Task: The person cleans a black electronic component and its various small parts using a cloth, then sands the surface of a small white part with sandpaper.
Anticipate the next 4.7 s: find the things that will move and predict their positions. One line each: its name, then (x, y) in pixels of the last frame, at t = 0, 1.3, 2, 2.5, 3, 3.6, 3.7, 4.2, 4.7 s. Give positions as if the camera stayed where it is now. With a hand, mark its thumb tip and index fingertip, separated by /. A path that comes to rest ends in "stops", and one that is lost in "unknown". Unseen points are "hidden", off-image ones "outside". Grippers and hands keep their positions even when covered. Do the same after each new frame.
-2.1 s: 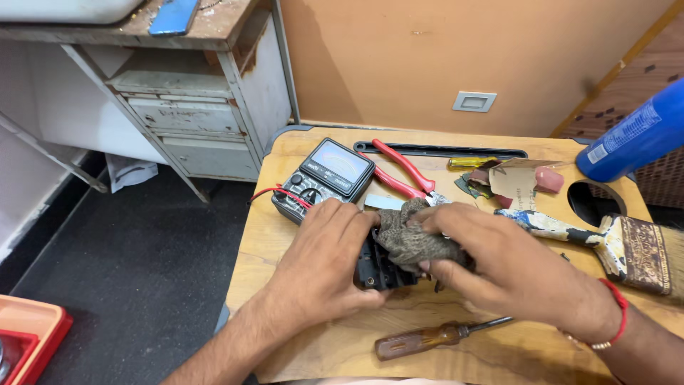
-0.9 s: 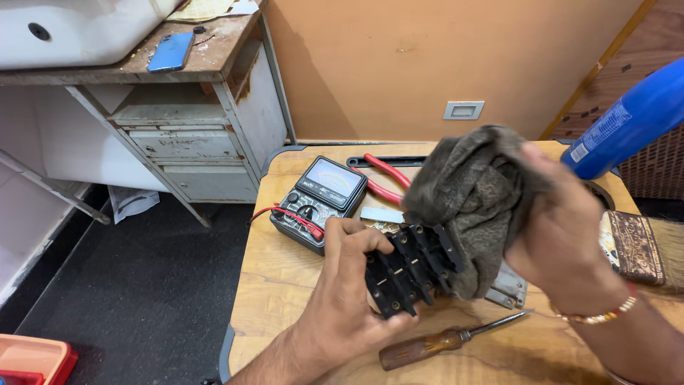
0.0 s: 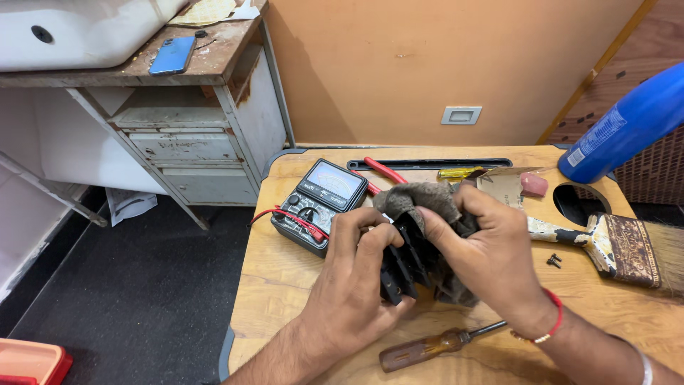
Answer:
black finned electrical component: (408, 257) (420, 220) (390, 227) (413, 234) (385, 266) (377, 278) stops
dirty gray cloth: (436, 214) (470, 218) (421, 219) (468, 204) (436, 224) (469, 202) (480, 209) (489, 300) (435, 239)
left hand: (407, 299)/(396, 232) (426, 261)/(398, 193) (413, 262)/(391, 185) (426, 273)/(399, 196) (418, 323)/(367, 242) (367, 213)/(391, 194) (343, 200)/(358, 187) (435, 297)/(451, 206) (413, 209)/(396, 229)
right hand: (425, 215)/(435, 215) (502, 195)/(485, 202) (429, 224)/(428, 188) (478, 172)/(491, 156) (437, 201)/(432, 199) (466, 211)/(479, 184) (491, 228)/(495, 189) (466, 252)/(446, 229) (450, 224)/(469, 256)

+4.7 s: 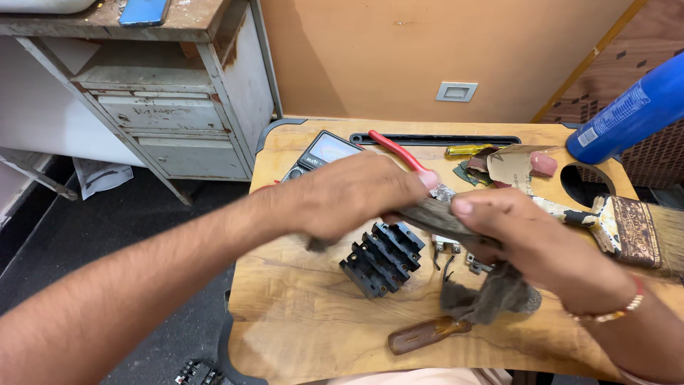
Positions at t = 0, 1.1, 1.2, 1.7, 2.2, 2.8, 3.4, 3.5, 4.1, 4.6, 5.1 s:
black finned electrical component: (382, 258) (382, 258) (382, 258) (400, 265) (383, 245) (264, 130) (369, 213) (371, 218) (380, 234) (347, 171) (272, 136)
dirty gray cloth: (449, 222) (425, 264) (425, 262) (432, 267) (415, 217) (497, 240) (355, 137) (344, 154) (384, 189) (419, 190) (506, 207)
left hand: (435, 189)/(410, 211) (365, 230)/(374, 225) (357, 240)/(371, 232) (410, 343)/(389, 222) (405, 283)/(367, 202) (294, 151)/(255, 85) (376, 249)/(357, 175) (381, 255)/(359, 179) (387, 264)/(367, 186) (358, 210)/(325, 128) (301, 164)/(242, 89)
right hand: (462, 207)/(479, 241) (411, 295)/(430, 269) (412, 293)/(428, 264) (419, 292)/(434, 260) (429, 250)/(438, 231) (540, 206)/(520, 184) (385, 149)/(379, 135) (377, 173)/(365, 162) (410, 211)/(403, 189) (425, 206)/(423, 189) (567, 180)/(568, 164)

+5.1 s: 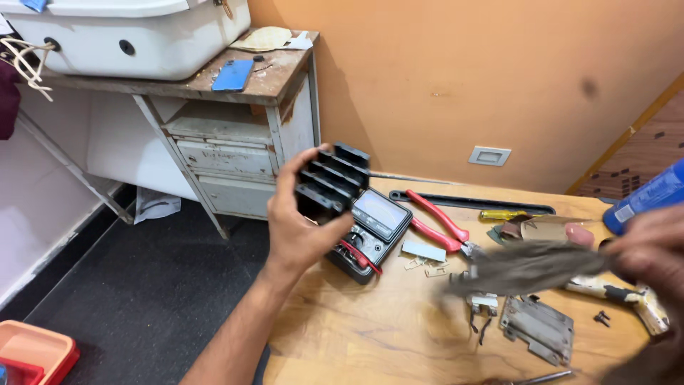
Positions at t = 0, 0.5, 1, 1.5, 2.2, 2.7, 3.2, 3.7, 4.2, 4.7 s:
black finned electrical component: (331, 182) (396, 237) (405, 254) (407, 273) (401, 259) (403, 282) (389, 262) (393, 223) (356, 184) (270, 163)
dirty gray cloth: (534, 265) (409, 185) (428, 216) (363, 218) (406, 226) (407, 233) (396, 224) (415, 215) (415, 222) (535, 246)
left hand: (351, 207)/(314, 143) (397, 268)/(336, 168) (408, 285)/(390, 189) (412, 287)/(399, 216) (399, 283)/(384, 213) (407, 300)/(395, 247) (401, 289)/(369, 227) (403, 261)/(376, 189) (366, 212)/(340, 162) (286, 185)/(247, 137)
right hand: (592, 247)/(593, 232) (427, 183)/(408, 162) (429, 220)/(412, 192) (430, 229)/(430, 214) (444, 267)/(424, 235) (422, 239)/(442, 255) (418, 244)/(411, 222) (434, 233)/(425, 217) (432, 256)/(441, 245) (556, 257)/(573, 254)

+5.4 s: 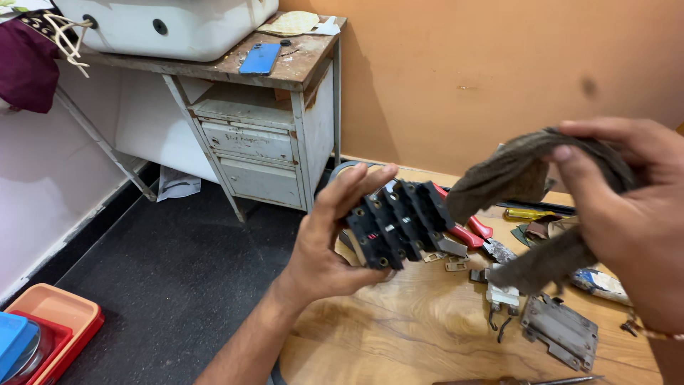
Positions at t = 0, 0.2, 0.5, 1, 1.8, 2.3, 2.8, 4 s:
black finned electrical component: (398, 222) (416, 237) (415, 257) (399, 236) (385, 193) (277, 134) (383, 220) (394, 246)
dirty gray cloth: (534, 166) (486, 165) (394, 199) (412, 204) (413, 203) (416, 218) (527, 163) (424, 216)
left hand: (394, 269)/(363, 169) (403, 280)/(378, 175) (411, 285)/(374, 169) (408, 268)/(396, 184) (401, 230)/(370, 153) (298, 146)/(285, 137) (375, 260)/(362, 175) (402, 266)/(392, 198)
right hand: (557, 147)/(566, 126) (484, 161)/(485, 136) (423, 220)/(412, 201) (428, 242)/(420, 214) (440, 250)/(442, 234) (492, 283)/(484, 272) (561, 117)/(561, 119) (406, 231)/(423, 192)

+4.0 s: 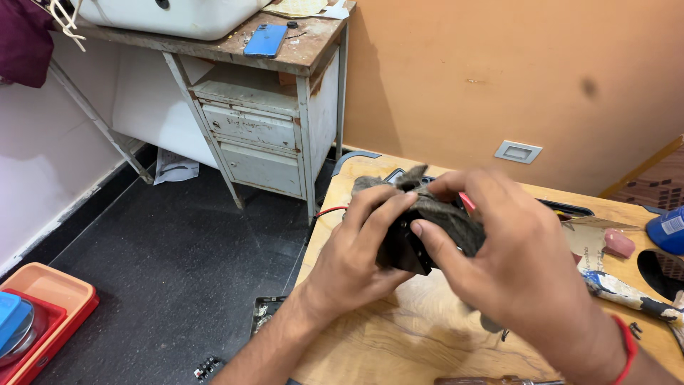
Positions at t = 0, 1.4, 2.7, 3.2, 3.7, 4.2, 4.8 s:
black finned electrical component: (408, 244) (413, 251) (423, 234) (432, 241) (440, 210) (444, 212) (431, 195)
dirty gray cloth: (444, 214) (444, 220) (425, 230) (429, 237) (443, 216) (451, 221) (453, 224)
left hand: (415, 264)/(410, 193) (425, 275)/(410, 210) (419, 274)/(402, 198) (431, 280)/(411, 202) (447, 241)/(420, 173) (462, 246)/(427, 179) (452, 222)/(406, 164)
right hand: (423, 229)/(444, 188) (434, 212)/(447, 202) (454, 298)/(435, 225) (466, 277)/(438, 234) (461, 243)/(458, 217) (452, 250)/(465, 233) (456, 234)/(482, 217)

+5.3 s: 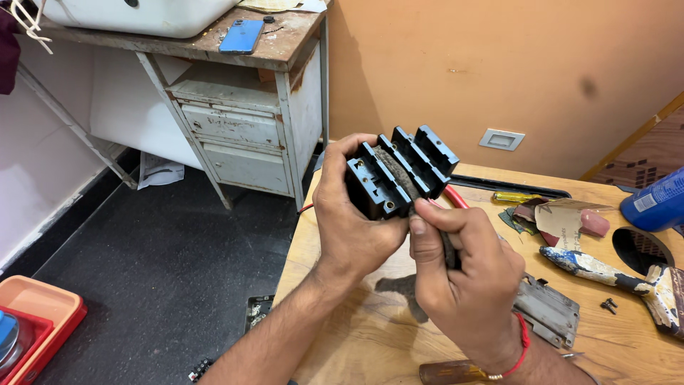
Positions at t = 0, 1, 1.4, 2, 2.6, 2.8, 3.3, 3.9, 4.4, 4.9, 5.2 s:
black finned electrical component: (401, 173) (269, 127) (355, 184) (418, 218) (418, 185) (404, 176) (264, 106) (416, 195) (402, 186) (383, 156) (352, 140)
dirty gray cloth: (415, 198) (588, 271) (542, 158) (452, 184) (409, 188) (404, 201) (451, 271) (508, 99) (400, 164) (406, 197) (425, 209)
left hand: (419, 199)/(373, 142) (299, 148)/(248, 114) (371, 212)/(329, 138) (404, 226)/(396, 133) (414, 209)/(394, 155) (408, 203)/(379, 144) (289, 133)/(258, 109) (412, 218)/(385, 130) (423, 207)/(401, 149) (394, 175)/(367, 136) (364, 154)/(344, 132)
right hand: (419, 218)/(425, 209) (589, 234)/(587, 222) (615, 123)/(615, 102) (418, 185)/(415, 173) (426, 205)/(423, 188) (421, 231)/(422, 214) (544, 285)/(533, 267) (552, 34)/(544, 31) (411, 193)/(406, 174) (460, 263)/(444, 241) (520, 279)/(502, 255)

